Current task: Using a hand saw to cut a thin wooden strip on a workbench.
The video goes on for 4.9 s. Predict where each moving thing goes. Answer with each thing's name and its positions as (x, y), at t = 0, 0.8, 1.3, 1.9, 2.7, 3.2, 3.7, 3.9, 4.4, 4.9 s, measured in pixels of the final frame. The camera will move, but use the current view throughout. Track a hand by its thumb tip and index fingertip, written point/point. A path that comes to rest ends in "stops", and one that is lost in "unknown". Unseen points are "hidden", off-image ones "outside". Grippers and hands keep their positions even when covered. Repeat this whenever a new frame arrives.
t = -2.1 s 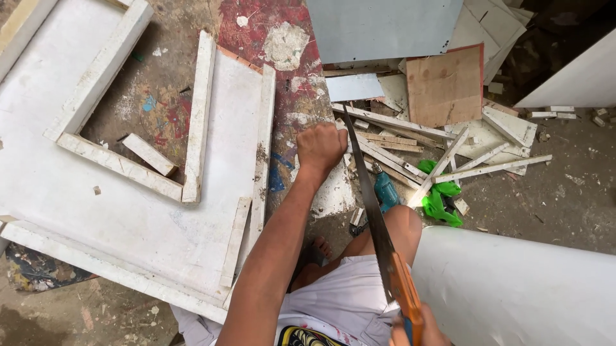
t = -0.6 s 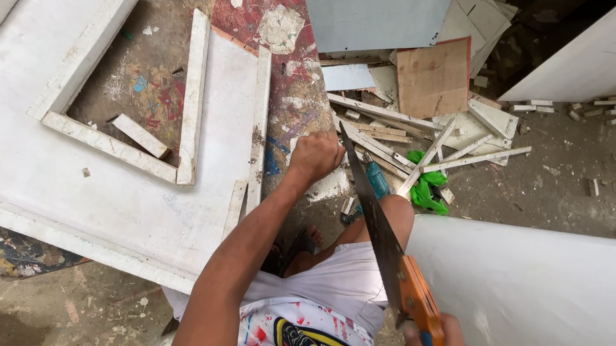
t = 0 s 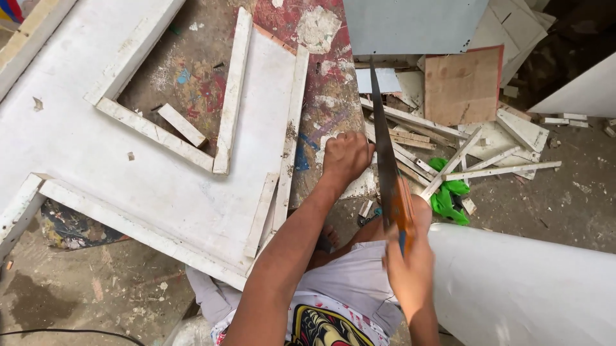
hand saw with orange handle: (388, 171) (391, 179) (385, 141) (389, 155) (399, 210) (379, 136) (392, 170) (385, 143) (406, 226) (385, 154)
right hand: (399, 233)/(397, 229) (404, 248)/(405, 230) (393, 181)/(397, 182) (399, 204)/(409, 212) (424, 282)/(433, 235) (392, 156)/(395, 126) (415, 227)/(418, 186) (409, 175)/(406, 140) (429, 294)/(444, 252) (410, 192)/(412, 151)

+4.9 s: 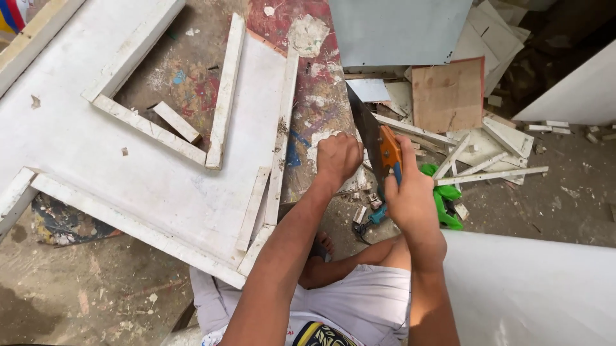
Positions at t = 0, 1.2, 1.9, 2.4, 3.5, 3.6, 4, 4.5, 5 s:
hand saw with orange handle: (373, 139) (406, 239) (396, 240) (376, 139) (381, 189) (389, 241) (380, 138) (397, 240) (385, 181)
right hand: (398, 175)/(400, 136) (426, 300)/(439, 263) (413, 304)/(430, 274) (386, 189)/(397, 146) (391, 266)/(407, 234) (408, 318)/(421, 283) (394, 190)/(405, 147) (416, 300)/(422, 265) (395, 253)/(409, 217)

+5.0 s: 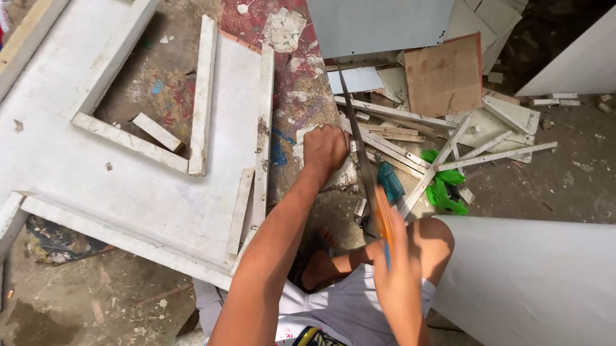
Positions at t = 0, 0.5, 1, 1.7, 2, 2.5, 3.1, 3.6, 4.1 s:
hand saw with orange handle: (368, 178) (347, 110) (385, 238) (387, 240) (345, 106) (387, 243) (355, 123) (368, 140) (375, 144)
left hand: (336, 134)/(338, 148) (343, 132)/(336, 141) (336, 137)/(338, 148) (336, 140)/(336, 151) (347, 131)/(338, 145) (337, 135)/(335, 149) (343, 130)/(334, 135) (344, 152)/(336, 151) (345, 156)/(337, 156)
right hand: (383, 251)/(395, 213) (362, 154)/(366, 111) (414, 287)/(408, 280) (421, 286)/(416, 280) (363, 160)/(369, 119) (420, 295)/(410, 296) (368, 188)/(377, 158) (346, 214)/(355, 199) (346, 219)/(340, 228)

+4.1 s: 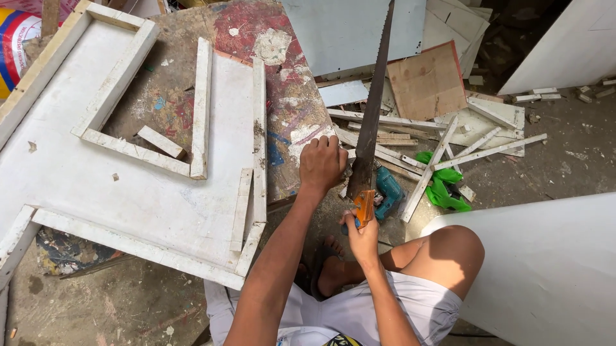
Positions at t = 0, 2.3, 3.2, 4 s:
hand saw with orange handle: (368, 135) (354, 138) (394, 180) (371, 193)
left hand: (341, 150)/(334, 150) (343, 127)/(334, 147) (343, 126)/(340, 144) (329, 125)/(329, 143)
right hand: (349, 211)/(344, 220) (380, 202)/(381, 174) (427, 237)/(429, 215) (392, 267)/(400, 228)

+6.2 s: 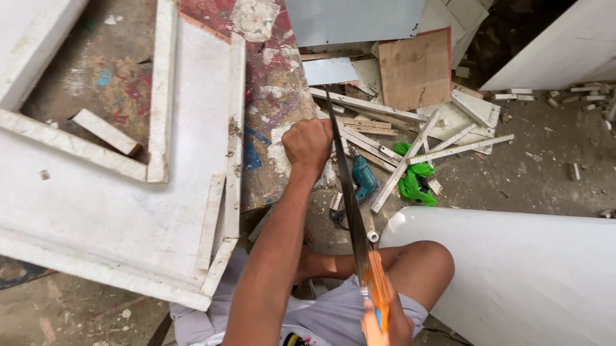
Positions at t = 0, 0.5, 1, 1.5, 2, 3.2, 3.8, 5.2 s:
hand saw with orange handle: (357, 229) (373, 236) (390, 252) (362, 206) (364, 176) (349, 197) (366, 267) hidden
left hand: (318, 118)/(319, 142) (320, 117)/(319, 142) (329, 127)/(322, 137) (324, 128)/(323, 150) (331, 123)/(325, 140) (330, 143)/(320, 151) (323, 130)/(318, 152) (322, 126)/(319, 143)
right hand: (371, 298)/(379, 271) (398, 326)/(400, 289) (395, 317)/(407, 283) (381, 274)/(377, 241) (386, 223)/(386, 187) (350, 260)/(362, 225) outside/(391, 302) unknown

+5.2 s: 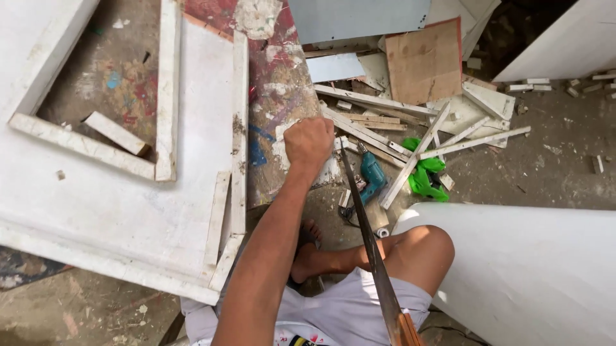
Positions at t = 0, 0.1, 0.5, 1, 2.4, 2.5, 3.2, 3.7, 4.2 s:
hand saw with orange handle: hidden hidden (337, 124) (365, 231) (363, 208) (374, 242) (352, 157) (367, 237) (355, 168)
left hand: (324, 121)/(322, 139) (326, 123)/(321, 140) (325, 122)/(321, 137) (324, 127)/(320, 140) (321, 120)/(321, 142) (323, 117)/(321, 142) (335, 132)/(329, 143) (323, 114)/(320, 136) (324, 109)/(322, 135)

